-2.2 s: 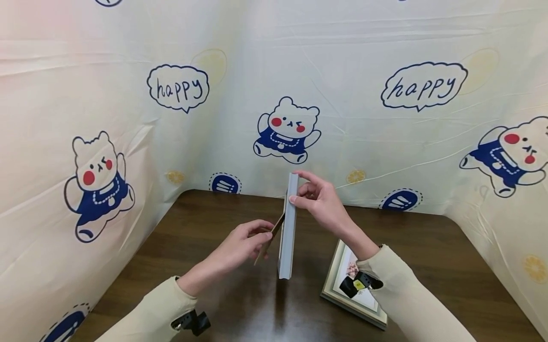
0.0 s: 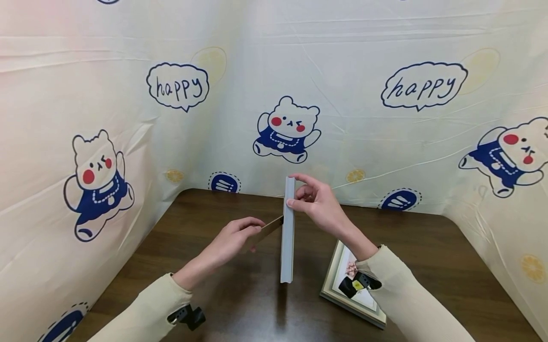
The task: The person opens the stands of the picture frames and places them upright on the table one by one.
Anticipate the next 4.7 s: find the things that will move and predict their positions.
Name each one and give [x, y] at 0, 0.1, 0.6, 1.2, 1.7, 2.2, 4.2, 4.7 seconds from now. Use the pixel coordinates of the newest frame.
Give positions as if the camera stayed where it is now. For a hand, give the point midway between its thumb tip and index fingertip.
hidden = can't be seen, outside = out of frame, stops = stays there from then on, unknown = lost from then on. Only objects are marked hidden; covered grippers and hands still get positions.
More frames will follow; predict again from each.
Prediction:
left hand: [255, 227] [255, 227] [256, 229] [257, 231] [250, 221] [272, 251] [284, 252] [280, 247]

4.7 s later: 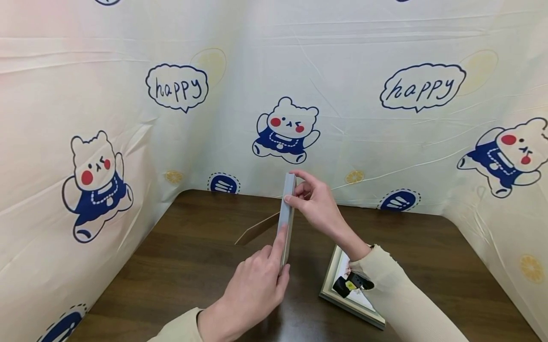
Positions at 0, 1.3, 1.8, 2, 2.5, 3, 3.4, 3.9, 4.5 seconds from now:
left hand: [280, 247] [274, 247] [271, 246] stops
right hand: [279, 184] [274, 186] [272, 186] [271, 186] stops

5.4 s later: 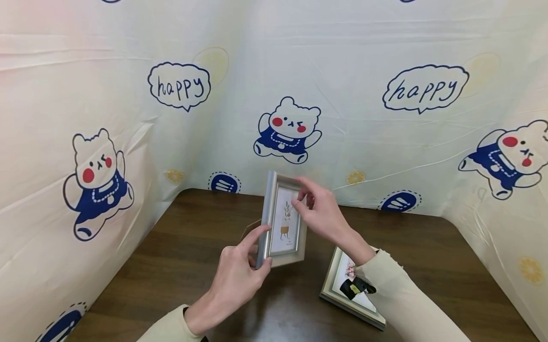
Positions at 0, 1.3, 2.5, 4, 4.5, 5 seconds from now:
beige picture frame with potted plant print: [284, 219] [282, 218] [280, 219] [275, 222] [272, 223] [269, 225]
left hand: [263, 244] [257, 242] [252, 241] [240, 238] [236, 238] [234, 238]
right hand: [284, 190] [296, 201] [295, 202] [293, 207] [288, 209] [284, 212]

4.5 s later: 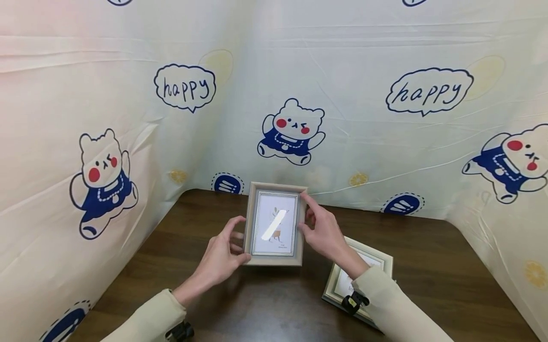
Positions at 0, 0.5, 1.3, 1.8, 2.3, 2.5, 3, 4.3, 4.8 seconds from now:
beige picture frame with potted plant print: [276, 224] [272, 226] [269, 226] [266, 226] stops
left hand: [240, 239] [237, 239] [233, 237] [230, 236] [229, 237] [228, 237] [227, 240] [225, 242] [218, 239]
right hand: [291, 210] [287, 213] [283, 215] [280, 216] [279, 216] [279, 217] [277, 220] [280, 222] [283, 222]

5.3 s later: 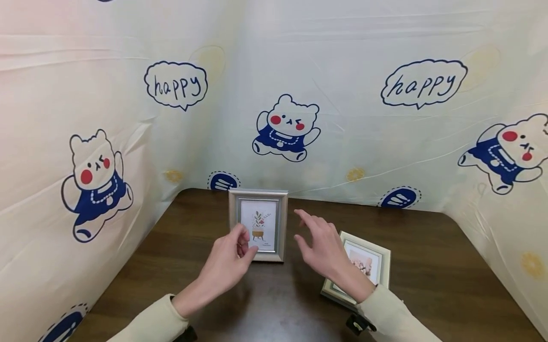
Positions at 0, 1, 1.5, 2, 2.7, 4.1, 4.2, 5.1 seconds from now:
left hand: [245, 247] [287, 251] [299, 250] [305, 248] [316, 252] [323, 267] [324, 267] [325, 273]
right hand: [287, 225] [306, 236] [314, 238] [321, 239] [338, 244] [370, 263] [372, 263] [379, 269]

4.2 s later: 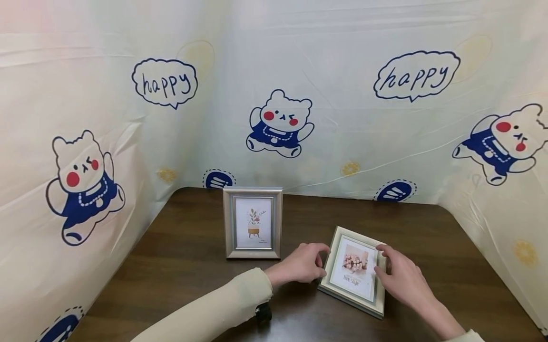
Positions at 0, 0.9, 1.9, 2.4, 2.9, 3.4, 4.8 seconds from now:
left hand: [320, 264] [321, 269] [322, 271] [320, 266] [317, 275] [319, 270] [321, 268]
right hand: [368, 259] [375, 264] stops

